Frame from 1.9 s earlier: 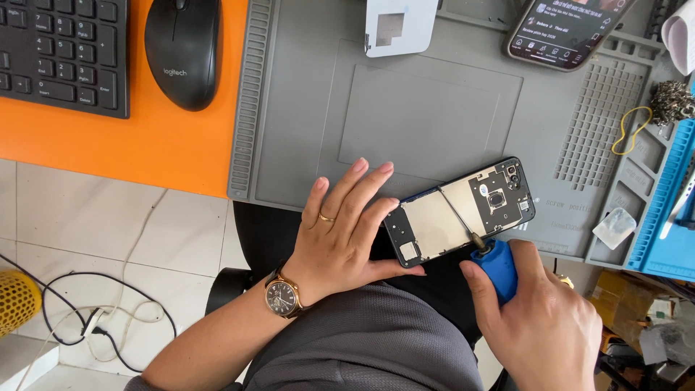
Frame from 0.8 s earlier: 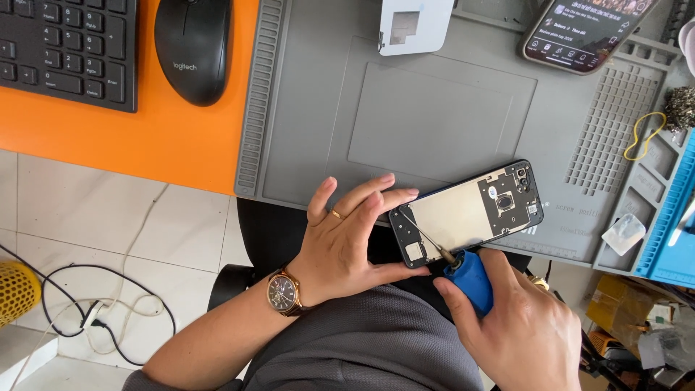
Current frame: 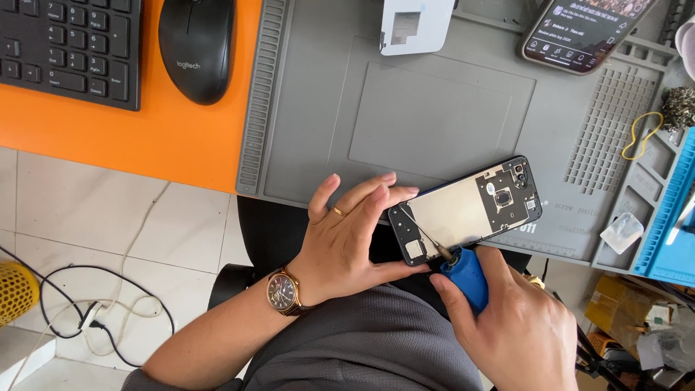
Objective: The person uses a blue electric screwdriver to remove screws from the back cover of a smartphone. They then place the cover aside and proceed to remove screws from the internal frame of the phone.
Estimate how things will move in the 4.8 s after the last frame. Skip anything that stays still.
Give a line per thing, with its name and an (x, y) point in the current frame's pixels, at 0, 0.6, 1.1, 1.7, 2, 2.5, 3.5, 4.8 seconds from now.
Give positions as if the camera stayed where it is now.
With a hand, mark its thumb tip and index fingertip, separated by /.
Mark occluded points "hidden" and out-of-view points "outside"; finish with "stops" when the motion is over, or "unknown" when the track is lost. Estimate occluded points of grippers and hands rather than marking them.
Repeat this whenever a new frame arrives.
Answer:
blue electric screwdriver: (465, 276) (462, 277) (488, 296) (488, 305) (527, 300) (557, 299) (544, 300) (543, 302)
left hand: (431, 264)/(383, 187) (430, 262)/(388, 184) (430, 261)/(405, 195) (425, 256)/(425, 196) stops
right hand: (441, 278)/(482, 276) (438, 278)/(477, 272) (463, 300)/(493, 273) (463, 310)/(492, 284) (500, 303)/(533, 281) (531, 297)/(566, 280) (522, 298)/(547, 275) (520, 299)/(547, 282)

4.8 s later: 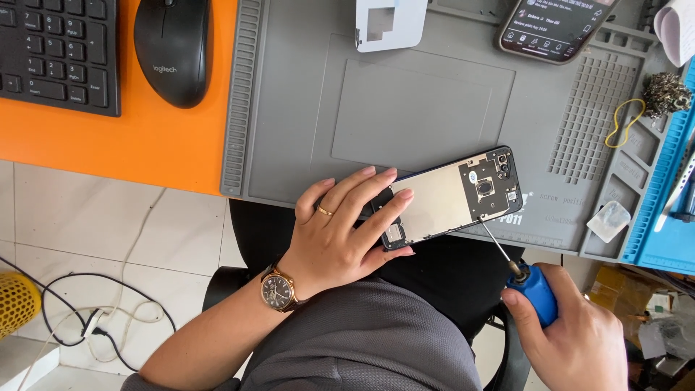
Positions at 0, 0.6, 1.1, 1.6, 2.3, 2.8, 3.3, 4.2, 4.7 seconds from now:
opened smartphone with exposed internals: (447, 198) (448, 197) (448, 198) (441, 192) (442, 189) (443, 190) (443, 181) (433, 162) (435, 163)
blue electric screwdriver: (533, 293) (529, 293) (532, 292) (539, 293) (484, 330) (490, 337) (492, 327) (473, 325) (467, 329)
left hand: (417, 247)/(408, 192) (418, 246)/(409, 192) (416, 247)/(409, 191) (405, 230)/(403, 215) (407, 224)/(429, 222) (415, 246)/(396, 244) (414, 224)/(430, 168) (472, 252)/(466, 231) (464, 255)/(472, 226)
right hand: (510, 291)/(537, 273) (507, 292)/(534, 271) (507, 290)/(535, 270) (513, 293)/(536, 258) (487, 362)/(437, 277) (494, 360)/(443, 287) (492, 360)/(450, 279) (463, 354)/(440, 282) (454, 355)/(431, 284)

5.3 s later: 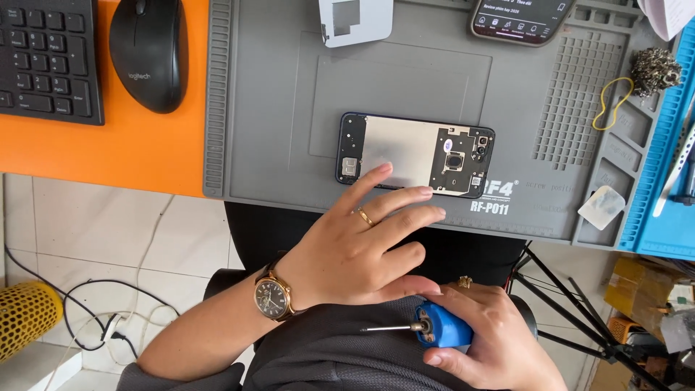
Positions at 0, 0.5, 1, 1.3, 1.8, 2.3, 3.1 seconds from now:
blue electric screwdriver: (443, 327) (442, 328) (440, 322) (444, 326) (383, 365) (417, 334) (476, 342)
left hand: (445, 288)/(400, 252) (454, 275)/(490, 223) (364, 286)/(350, 266) (392, 337)/(435, 319) (288, 357)/(326, 365) (228, 359)/(252, 354) (439, 352)/(453, 297)
right hand: (425, 359)/(419, 293) (423, 356)/(411, 290) (424, 352)/(405, 284) (438, 362)/(405, 276) outside/(343, 323) (404, 358)/(390, 304) (471, 379)/(447, 294)

